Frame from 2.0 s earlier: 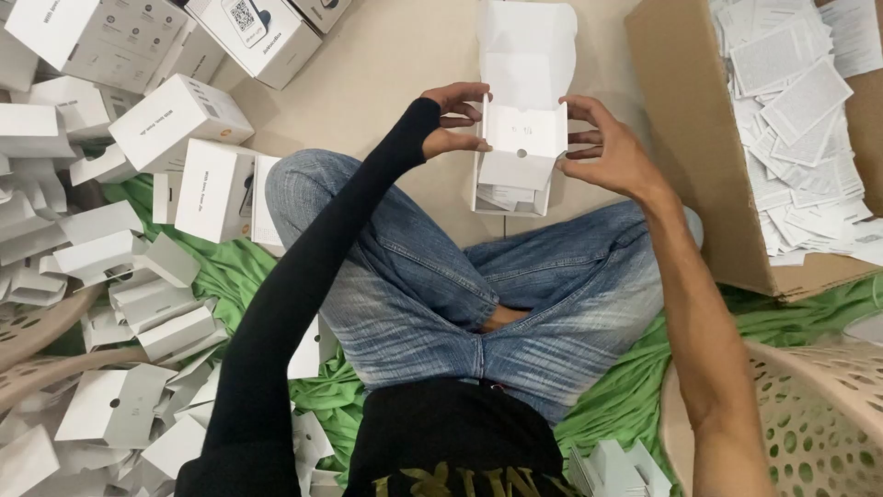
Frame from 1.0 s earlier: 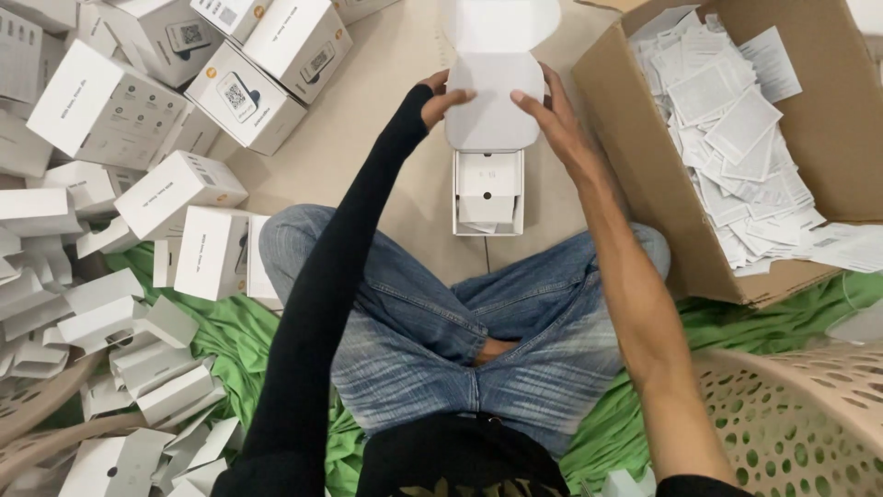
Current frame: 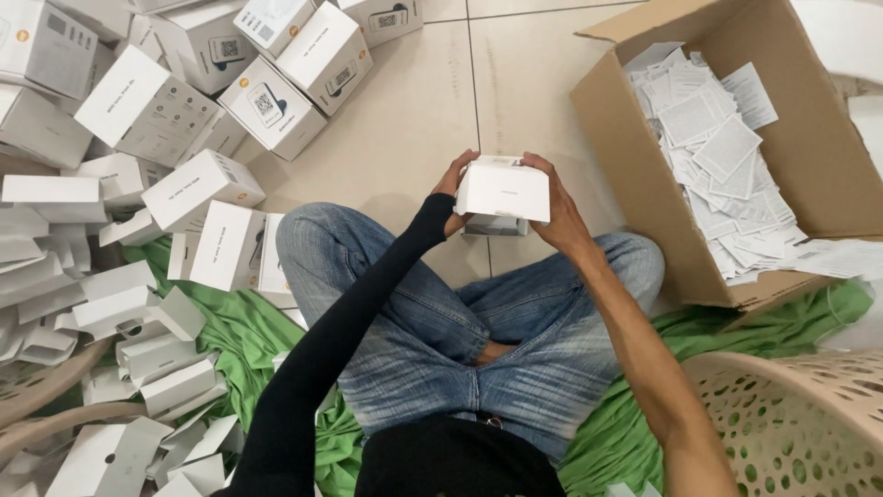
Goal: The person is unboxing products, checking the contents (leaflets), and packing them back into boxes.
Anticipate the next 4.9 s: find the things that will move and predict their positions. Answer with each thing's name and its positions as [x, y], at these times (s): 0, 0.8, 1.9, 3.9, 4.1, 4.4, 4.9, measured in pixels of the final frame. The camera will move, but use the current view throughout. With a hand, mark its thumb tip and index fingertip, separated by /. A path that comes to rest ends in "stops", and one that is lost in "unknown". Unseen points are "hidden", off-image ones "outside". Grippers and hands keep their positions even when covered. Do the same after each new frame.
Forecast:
white product box with QR code picture: [501, 193] [513, 60] hidden hidden hidden hidden hidden
brown cardboard carton of leaflets: [731, 152] [731, 152] [753, 158] [774, 140] stops
white product box with QR code picture: [382, 17] [382, 17] [382, 17] [382, 17] [382, 17] [382, 17] [353, 97]
left hand: [487, 208]/[473, 149] [493, 177]/[504, 121] [358, 177]/[364, 154] unknown
right hand: [524, 207]/[524, 160] [526, 178]/[529, 132] [659, 166]/[674, 131] outside outside outside outside

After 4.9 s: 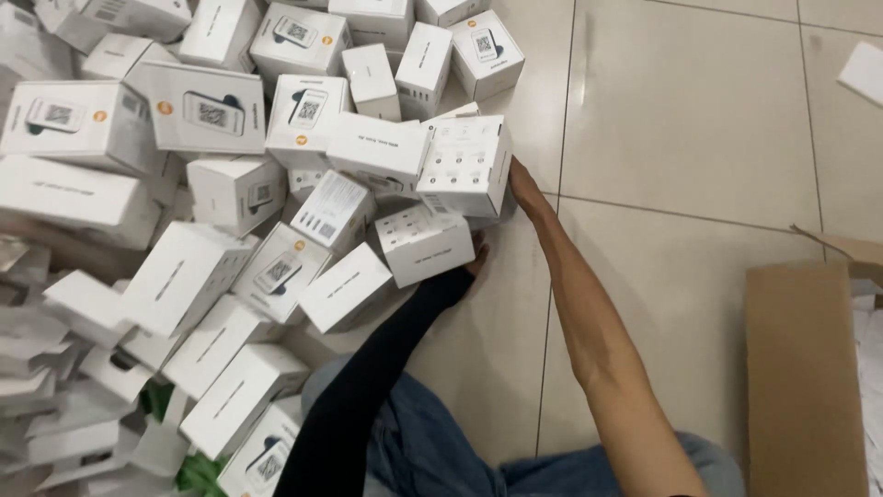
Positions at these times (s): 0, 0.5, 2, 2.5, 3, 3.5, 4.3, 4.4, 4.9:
brown cardboard carton of leaflets: [817, 373] [817, 373] [817, 373] [817, 373] [817, 373] [817, 373] [715, 314] [727, 327] [694, 332]
white product box with QR code picture: [425, 244] [440, 270] [512, 342] [477, 340] [514, 342] [524, 336] [520, 325] stops
white product box with QR code picture: [465, 164] [459, 232] stops
left hand: [483, 292]/[486, 274] [442, 303]/[415, 242] [477, 356]/[482, 346] [475, 345]/[435, 305] [486, 369]/[482, 360] [538, 338]/[548, 315] [662, 361]/[714, 316] [664, 349]/[715, 314] [667, 301]/[683, 264]
right hand: [499, 156]/[494, 154] [465, 296]/[480, 271] [554, 371]/[559, 346] [502, 389]/[515, 354] [540, 381]/[562, 359] [574, 377]/[577, 351] [741, 419]/[750, 396] [743, 424]/[751, 405] [728, 331]/[757, 301]

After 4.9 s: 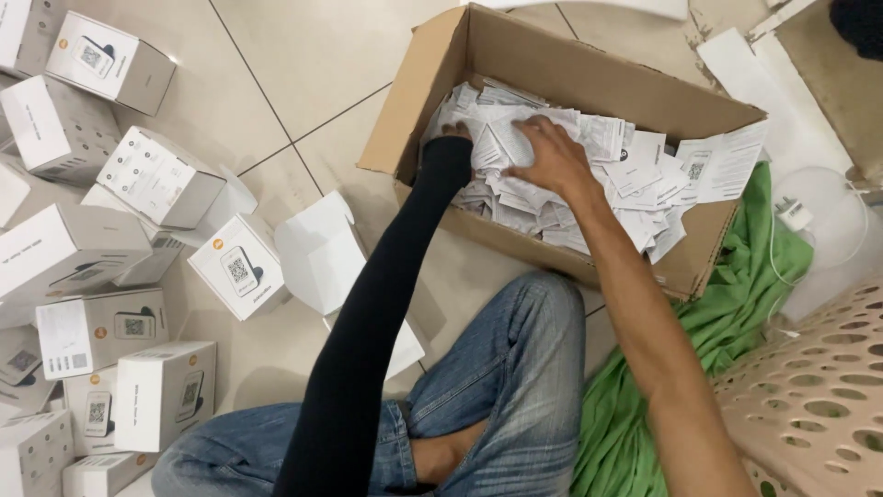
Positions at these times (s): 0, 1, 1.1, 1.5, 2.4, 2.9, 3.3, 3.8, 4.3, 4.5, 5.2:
bunch of white paper leaflets: [494, 141] [487, 142] [511, 141] [482, 181] [377, 330] [375, 330] [372, 330] [372, 330] [372, 330] hidden hidden
white cardboard insert with oblong slot: hidden hidden hidden hidden hidden hidden outside outside [368, 418] [363, 361] [373, 342]
left hand: [471, 175]/[460, 129] [456, 124]/[449, 118] [447, 118]/[440, 112] [484, 166]/[479, 146] [370, 333]/[360, 309] [278, 476]/[239, 456] outside outside [318, 437]/[314, 412] [326, 371]/[319, 352] outside
right hand: [512, 178]/[518, 128] [523, 140]/[525, 130] [549, 130]/[555, 119] [519, 159]/[519, 144] [385, 332]/[381, 298] [228, 478]/[205, 463] outside outside [355, 426]/[338, 402] [354, 371]/[342, 352] outside

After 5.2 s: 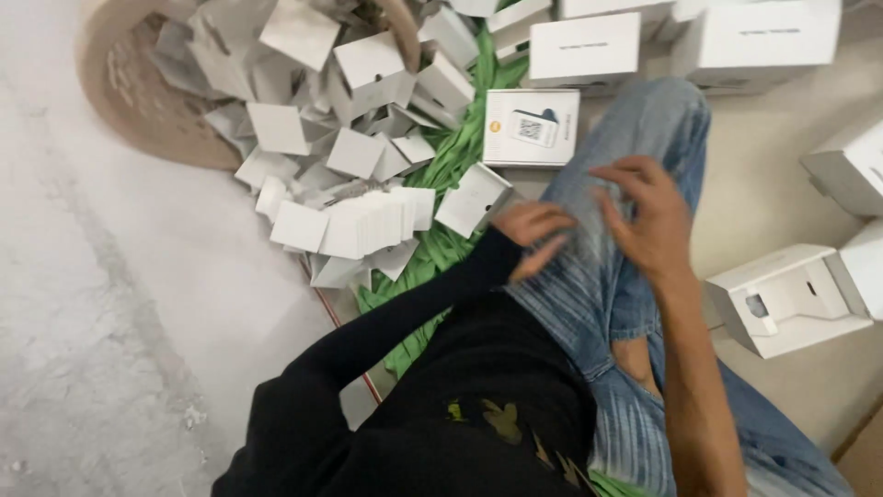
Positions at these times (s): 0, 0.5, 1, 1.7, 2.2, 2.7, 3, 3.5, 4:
white product box with QR code picture: [797, 297] [797, 297] [797, 297] [797, 297] [797, 297] [797, 297] [856, 298] [872, 320] [878, 324]
white cardboard insert with round hole: [473, 200] [527, 197] [698, 368] [839, 312] [864, 322] [834, 316] [861, 314] [849, 313] [851, 316]
left hand: [560, 241]/[571, 223] [484, 209]/[500, 158] [709, 355]/[794, 319] [824, 299]/outside [845, 310]/outside [832, 295]/[873, 233] outside [875, 295]/outside [876, 293]/outside
right hand: [599, 201]/[597, 178] [567, 188]/[562, 174] [766, 395]/[756, 379] [856, 365]/outside [866, 369]/outside [864, 338]/outside outside outside outside

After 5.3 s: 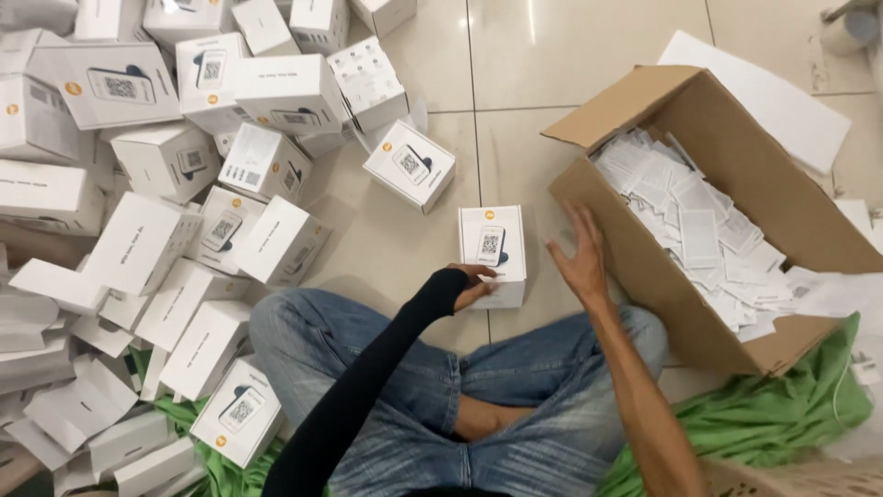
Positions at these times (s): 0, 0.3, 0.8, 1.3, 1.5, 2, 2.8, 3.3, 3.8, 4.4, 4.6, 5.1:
white product box with QR code picture: [493, 254] [516, 113] hidden hidden hidden hidden hidden hidden hidden hidden hidden hidden
white product box with QR code picture: [410, 166] [410, 166] [399, 169] [465, 269] [465, 278] [485, 270] [483, 302] [458, 267] [462, 277] stops
bunch of white paper leaflets: hidden hidden hidden hidden hidden hidden hidden hidden [619, 174] [628, 80] [625, 87] [629, 109]
left hand: [490, 289]/[492, 284] [488, 211]/[486, 154] [415, 169]/[362, 130] [453, 299]/[434, 285] [443, 294]/[429, 296] [463, 258]/[435, 228] [441, 296]/[453, 254] [463, 306]/[460, 287] [633, 178]/[661, 159] [631, 91]/[621, 95] [621, 92]/[612, 95] [625, 111]/[617, 115]
right hand: [547, 248]/[558, 218] [516, 233]/[519, 184] [446, 238]/[461, 193] [493, 295]/[504, 277] [486, 307]/[503, 291] [508, 291]/[527, 272] [514, 325]/[513, 310] [475, 287]/[461, 252] [632, 198]/[627, 171] [639, 157]/[645, 134] [616, 165]/[621, 145] [649, 181]/[651, 166]

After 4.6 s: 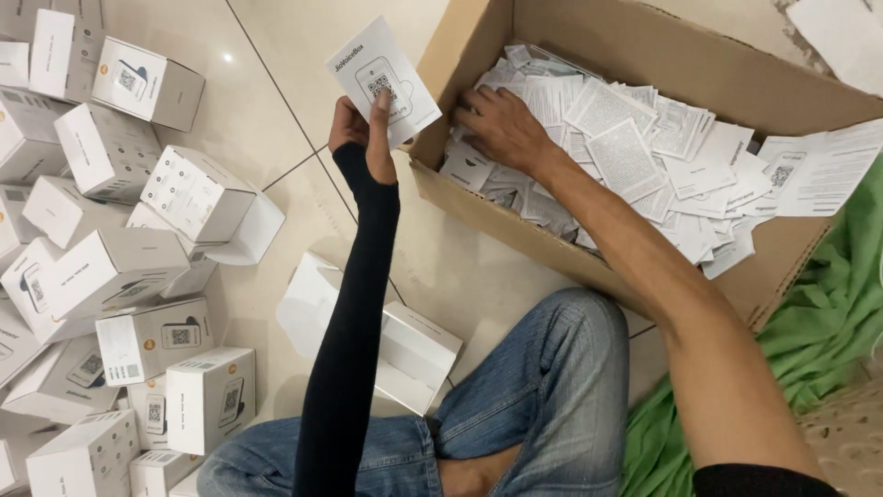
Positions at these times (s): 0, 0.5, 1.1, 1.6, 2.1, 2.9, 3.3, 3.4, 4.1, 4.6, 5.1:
bunch of white paper leaflets: [384, 83] [406, 106] [422, 106] [424, 111] [430, 201] [401, 338] [396, 359] stops
left hand: [380, 95]/[378, 100] [397, 119]/[398, 121] [420, 133]/[419, 132] [419, 117]/[422, 106] [391, 223]/[395, 199] [375, 437]/[346, 416] outside outside outside outside outside/[273, 491]
right hand: [471, 141]/[459, 117] [512, 145]/[504, 127] [514, 110]/[549, 114] [526, 59]/[513, 52] [490, 116]/[487, 101] [405, 427]/[388, 390] outside outside outside outside outside

